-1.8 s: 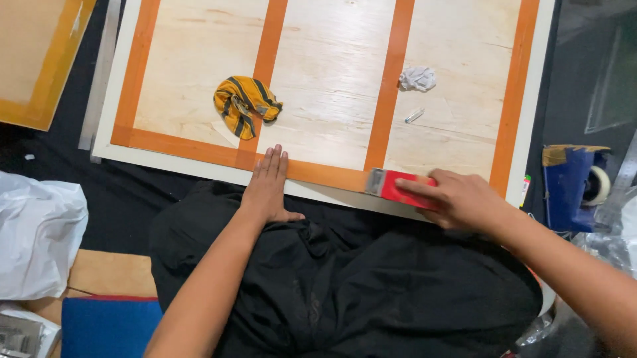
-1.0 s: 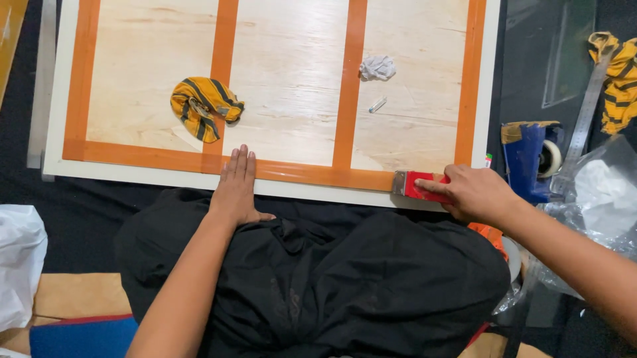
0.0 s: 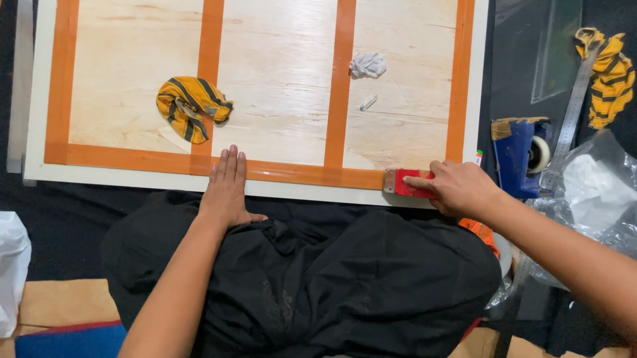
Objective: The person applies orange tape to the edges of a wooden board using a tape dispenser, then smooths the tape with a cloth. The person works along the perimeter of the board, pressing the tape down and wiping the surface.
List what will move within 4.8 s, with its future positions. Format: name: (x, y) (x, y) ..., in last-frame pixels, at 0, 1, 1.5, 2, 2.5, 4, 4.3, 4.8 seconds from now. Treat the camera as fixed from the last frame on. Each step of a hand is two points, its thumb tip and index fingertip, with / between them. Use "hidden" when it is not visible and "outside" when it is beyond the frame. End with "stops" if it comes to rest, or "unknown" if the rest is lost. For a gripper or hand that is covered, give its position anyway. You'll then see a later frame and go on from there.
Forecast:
red tape dispenser with orange-brown tape: (414, 183) (414, 184) (413, 183) (413, 183) (414, 183) (454, 186) stops
right hand: (431, 201)/(407, 181) (431, 204)/(407, 181) (430, 202)/(407, 180) (428, 200)/(406, 179) (430, 198)/(408, 179) (377, 137)/(379, 117) (475, 122)/(472, 98) (481, 174)/(477, 164)

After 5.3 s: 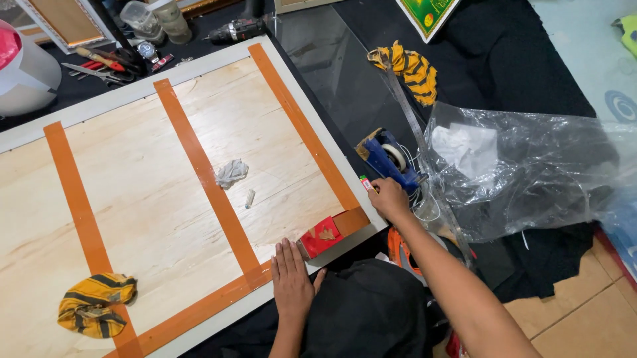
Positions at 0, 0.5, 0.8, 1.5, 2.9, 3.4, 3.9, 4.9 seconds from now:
red tape dispenser with orange-brown tape: (329, 233) (329, 233) (329, 233) (329, 233) (374, 213) (395, 201) stops
small multicolored lighter: (366, 184) (387, 172) (393, 174) stops
right hand: (370, 188)/(370, 186) (396, 174)/(400, 175) (361, 171)/(364, 175) (381, 181)/(384, 187) (403, 219)/(364, 210) (420, 207)/(388, 200) (417, 207)/(385, 200) (412, 206)/(382, 200)

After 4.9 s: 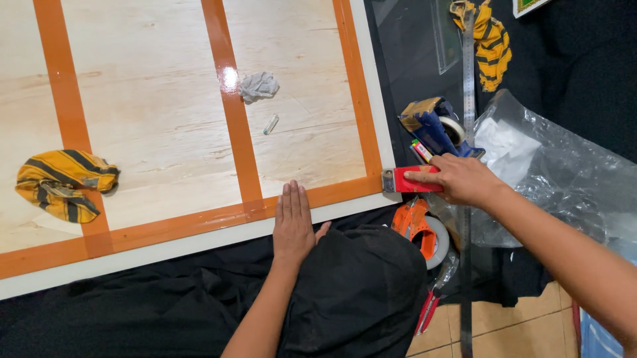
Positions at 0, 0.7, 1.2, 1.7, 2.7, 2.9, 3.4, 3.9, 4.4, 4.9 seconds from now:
red tape dispenser with orange-brown tape: (418, 179) (416, 178) (415, 179) (419, 177) (407, 176) (407, 178) (444, 173) (413, 182) (360, 134) (194, 168)
left hand: (330, 222)/(303, 188) (330, 222)/(303, 187) (386, 214)/(368, 174) (386, 230)/(392, 178) (370, 206)/(385, 176) (378, 222)/(381, 176) (369, 204)/(377, 173) (302, 235)/(288, 195) (295, 214)/(272, 183) (180, 180)/(153, 172)
right hand: (435, 191)/(408, 175) (434, 191)/(406, 175) (432, 192)/(405, 176) (434, 193)/(408, 174) (423, 179)/(399, 172) (418, 180)/(402, 172) (394, 173)/(399, 177) (429, 197)/(412, 178) (363, 130)/(384, 110) (224, 176)/(244, 143)

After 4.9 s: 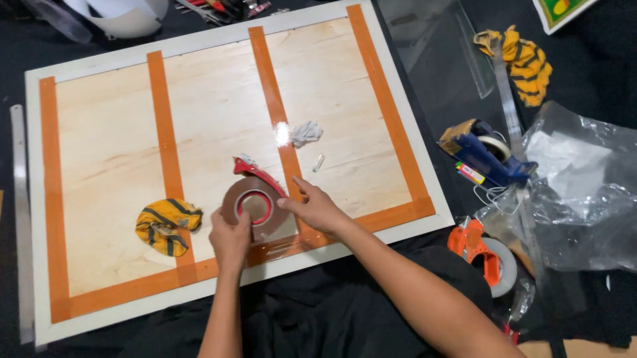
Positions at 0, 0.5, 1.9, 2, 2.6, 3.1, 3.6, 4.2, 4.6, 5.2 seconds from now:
left hand: (245, 213)/(225, 208) (237, 200)/(220, 209) (444, 195)/(429, 167) (447, 187)/(436, 162) (439, 217)/(429, 199) (448, 228)/(438, 208) (424, 214)/(436, 169) (424, 231)/(427, 195) (420, 249)/(421, 210) (218, 248)/(219, 247)
right hand: (278, 204)/(293, 177) (308, 180)/(309, 167) (322, 151)/(314, 146) (322, 147)/(317, 148) (317, 148)/(312, 148) (318, 148)/(313, 150) (318, 147)/(310, 149) (316, 149)/(307, 151) (310, 153)/(306, 150) (294, 174)/(294, 171)

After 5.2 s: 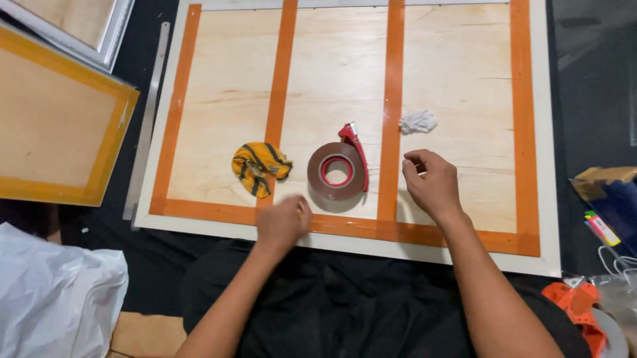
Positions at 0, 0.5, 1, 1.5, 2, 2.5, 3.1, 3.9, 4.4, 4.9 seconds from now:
yellow cloth with black stripes: (261, 167) (304, 204) (436, 231) (444, 234) (479, 245) (508, 244) (537, 232) (399, 255) (332, 230) (270, 213)
left hand: (304, 207)/(304, 206) (274, 195)/(281, 192) (384, 284)/(383, 232) (376, 281)/(382, 232) (377, 281)/(382, 233) (376, 279)/(382, 232) (377, 280)/(382, 231) (342, 265)/(337, 230) (177, 213)/(134, 212) (169, 213)/(130, 212)
right hand: (407, 162)/(405, 159) (339, 207)/(342, 182) (430, 243)/(436, 226) (444, 254)/(435, 231) (483, 261)/(476, 247) (511, 265)/(502, 242) (539, 255)/(537, 240) (399, 249)/(407, 237) (323, 237)/(327, 215) (260, 230)/(254, 219)

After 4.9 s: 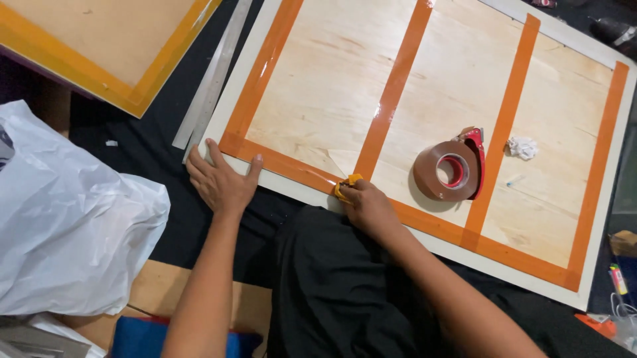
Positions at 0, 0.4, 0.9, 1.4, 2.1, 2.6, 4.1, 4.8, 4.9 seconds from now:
yellow cloth with black stripes: (346, 188) (363, 207) (384, 209) (269, 158) (250, 161) (262, 167) (271, 31) outside (281, 16)
left hand: (258, 157)/(209, 141) (258, 158)/(208, 141) (230, 154)/(203, 143) (204, 159)/(197, 144) (207, 158)/(196, 143) (204, 157)/(195, 143) (255, 157)/(243, 128) (254, 159)/(233, 131) (255, 159)/(232, 131)
right hand: (346, 204)/(339, 190) (360, 225)/(358, 210) (382, 226)/(381, 207) (270, 176)/(264, 161) (248, 184)/(242, 163) (258, 181)/(255, 164) (275, 48)/(266, 38) outside (280, 26)/(279, 31)

